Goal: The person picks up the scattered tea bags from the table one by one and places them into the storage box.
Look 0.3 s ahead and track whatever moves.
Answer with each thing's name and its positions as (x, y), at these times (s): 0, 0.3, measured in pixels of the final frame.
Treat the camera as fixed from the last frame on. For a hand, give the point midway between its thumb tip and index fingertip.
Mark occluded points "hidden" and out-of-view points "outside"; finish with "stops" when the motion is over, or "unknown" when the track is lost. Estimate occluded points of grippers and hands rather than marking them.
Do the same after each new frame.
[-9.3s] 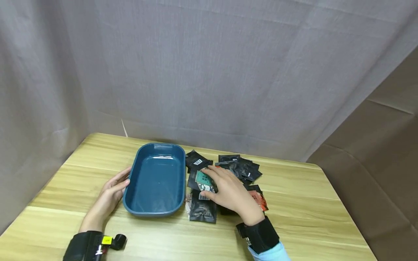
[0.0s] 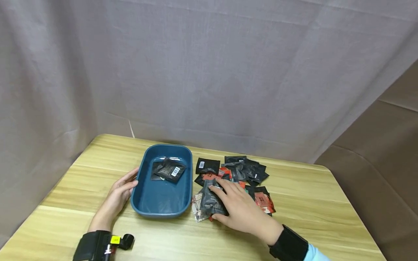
glossy black tea bag: (212, 199) (204, 185)
right hand: (217, 200) (208, 187)

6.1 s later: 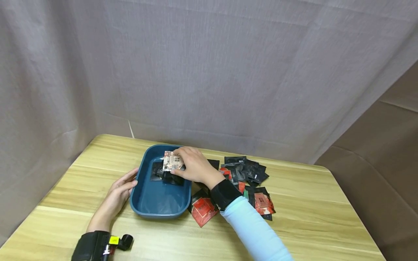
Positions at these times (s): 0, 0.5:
tea bag with beige floral label: (174, 162) (170, 172)

